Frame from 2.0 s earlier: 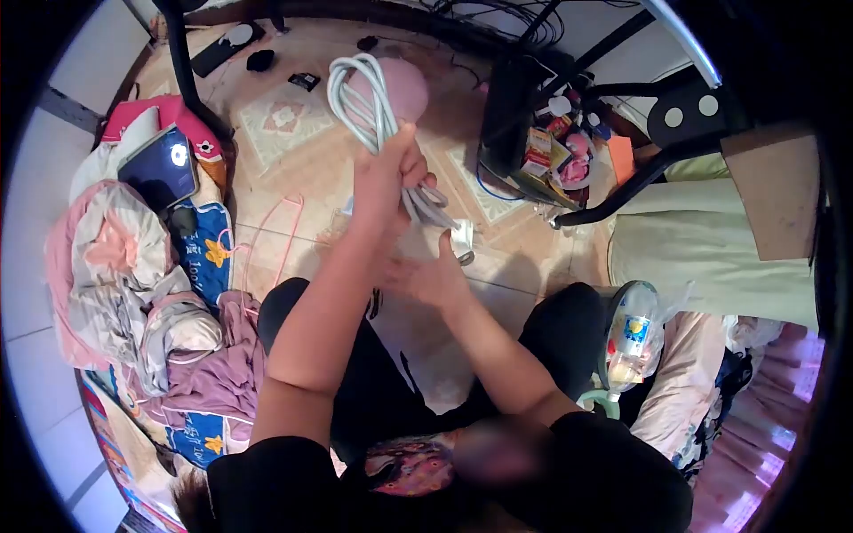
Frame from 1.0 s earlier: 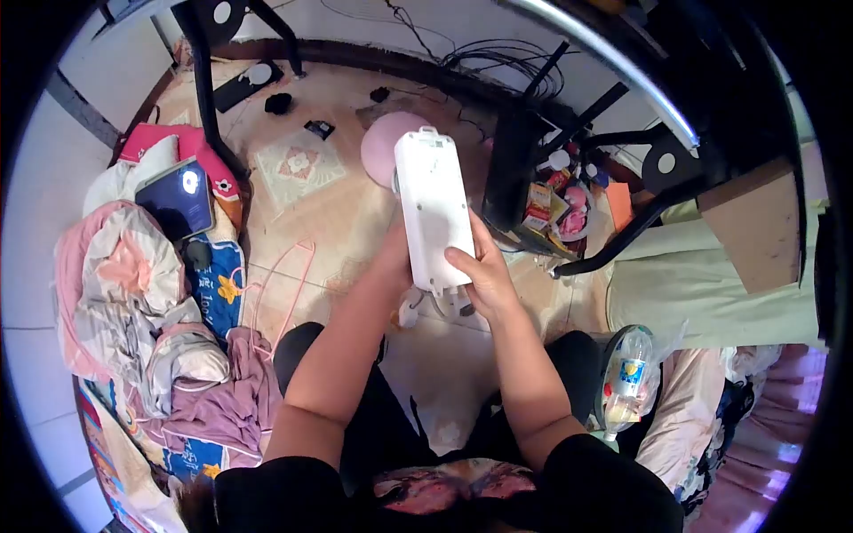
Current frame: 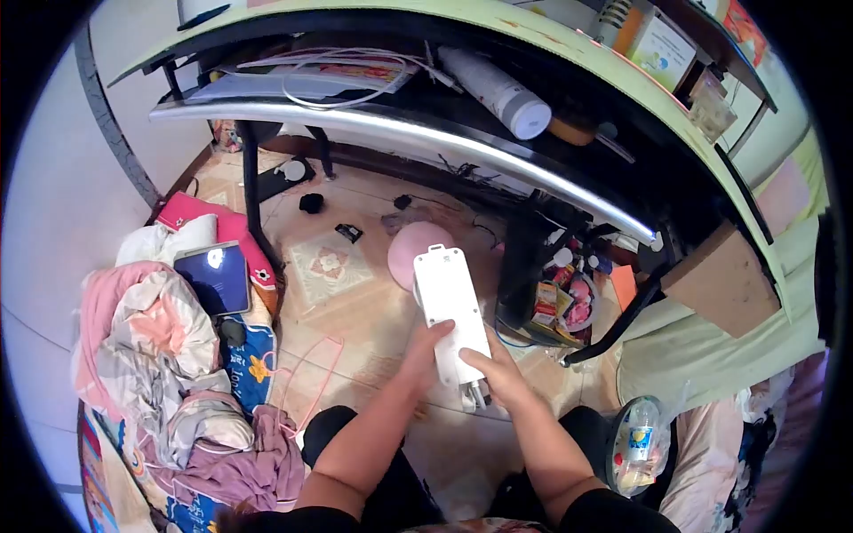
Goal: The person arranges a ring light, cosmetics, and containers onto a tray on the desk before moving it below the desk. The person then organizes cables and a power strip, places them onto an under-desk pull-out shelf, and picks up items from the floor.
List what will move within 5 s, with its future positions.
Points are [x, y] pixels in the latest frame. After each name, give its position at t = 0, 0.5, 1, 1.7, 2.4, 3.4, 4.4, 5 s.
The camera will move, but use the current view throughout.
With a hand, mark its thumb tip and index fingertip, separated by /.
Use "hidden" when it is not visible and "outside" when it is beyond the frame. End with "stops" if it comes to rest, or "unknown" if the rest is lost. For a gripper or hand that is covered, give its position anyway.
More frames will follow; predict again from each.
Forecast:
white power strip with coiled cord: [450, 314] [403, 298] [199, 340] [84, 177] [105, 71] [220, 78] [230, 64] [233, 63]
black pull-out shelf with silver edge: [433, 104] [433, 104] [396, 113] [398, 191] stops
left hand: [449, 326]/[461, 313] [396, 312]/[420, 301] [164, 364]/[231, 296] [50, 149]/[123, 111] [77, 99]/[110, 50] [207, 51]/[167, 84] [266, 76]/[206, 54] [257, 90]/[210, 62]
right hand: [462, 352]/[467, 322] [553, 262]/[576, 232] [606, 222]/[600, 179] [628, 365]/[637, 333] [641, 393]/[650, 364] [642, 381]/[646, 356] [629, 373]/[637, 350] [620, 363]/[627, 342]

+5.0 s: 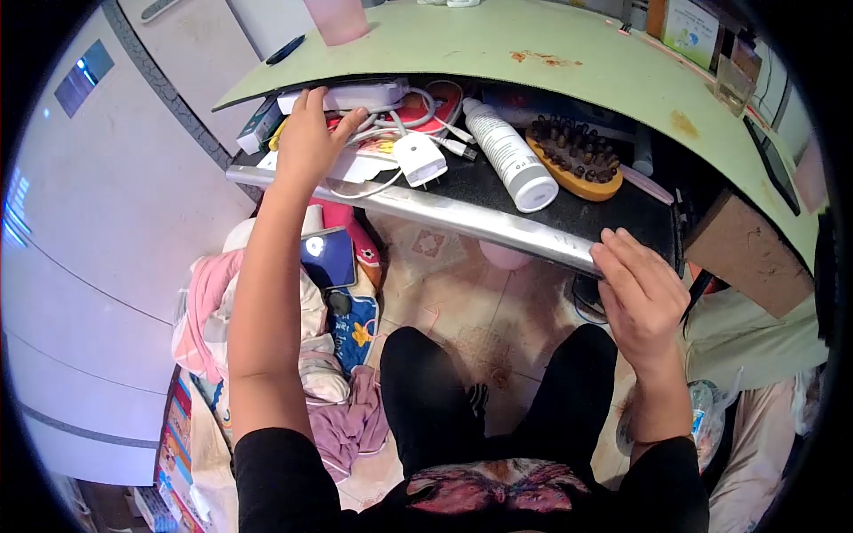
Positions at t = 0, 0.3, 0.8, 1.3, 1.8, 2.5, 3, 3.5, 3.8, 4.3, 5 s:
white power strip with coiled cord: [341, 96] [346, 95] [347, 95] [348, 96] [355, 92] [356, 90] [363, 87] [358, 90] [360, 88] [363, 91] [355, 89]
left hand: [363, 113]/[323, 94] [363, 147]/[337, 109] [373, 139]/[353, 123] [381, 120]/[341, 94] [379, 112]/[346, 87] [387, 129]/[348, 95] [304, 127]/[330, 83] [346, 108]/[333, 96] [369, 95]/[330, 96] [401, 102]/[346, 97] [374, 141]/[369, 106]
right hand: [611, 272]/[605, 250] [614, 266]/[611, 246] [614, 266]/[611, 246] [615, 261]/[613, 243] [616, 260]/[613, 240] [619, 257]/[613, 236] [618, 251]/[614, 232] [607, 247]/[607, 234] [610, 250]/[609, 235] [612, 256]/[609, 236] unknown

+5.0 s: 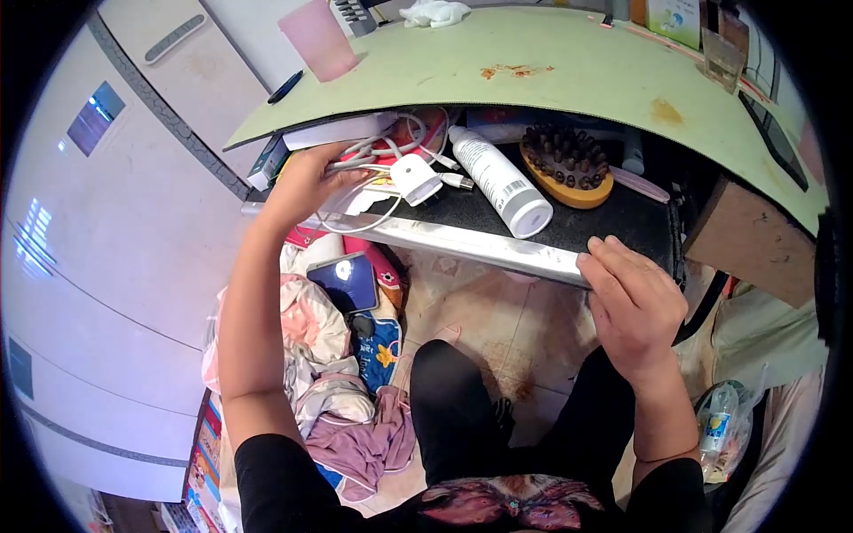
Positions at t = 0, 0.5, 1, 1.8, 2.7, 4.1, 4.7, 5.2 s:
left hand: [361, 179]/[354, 145] [355, 167]/[366, 144] [376, 188]/[388, 145] [400, 179]/[388, 148] [363, 169]/[363, 128] [371, 196]/[336, 180] [390, 292]/[356, 262] [346, 200]/[353, 177]

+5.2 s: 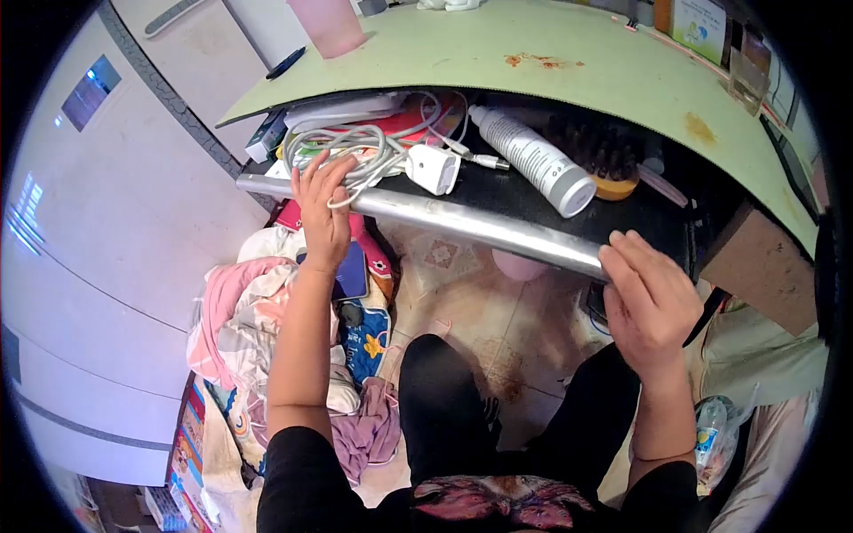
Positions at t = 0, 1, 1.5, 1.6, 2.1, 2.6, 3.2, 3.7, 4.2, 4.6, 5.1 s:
white power strip with coiled cord: [344, 111] [400, 103] hidden hidden hidden hidden hidden hidden hidden hidden hidden
black pull-out shelf with silver edge: [462, 169] [490, 123] [490, 123] [490, 123] [490, 123] hidden hidden hidden hidden hidden hidden
pink balloon: [520, 259] [520, 259] [520, 259] [520, 259] [520, 259] [520, 249] [522, 301] [671, 258] [645, 264] [639, 262] [612, 274]
left hand: [345, 187]/[354, 161] [406, 107]/[399, 93] [408, 124]/[395, 95] [401, 129]/[381, 99] [407, 230]/[378, 202] [442, 361]/[407, 338] unknown
right hand: [622, 270]/[616, 251] [461, 206]/[447, 167] [409, 106]/[430, 88] [427, 79]/[448, 61] [428, 228]/[438, 221] [510, 265]/[527, 229] [538, 322]/[527, 292] [671, 273]/[694, 238] [649, 278]/[666, 238] [646, 275]/[658, 242] [574, 311]/[564, 306]

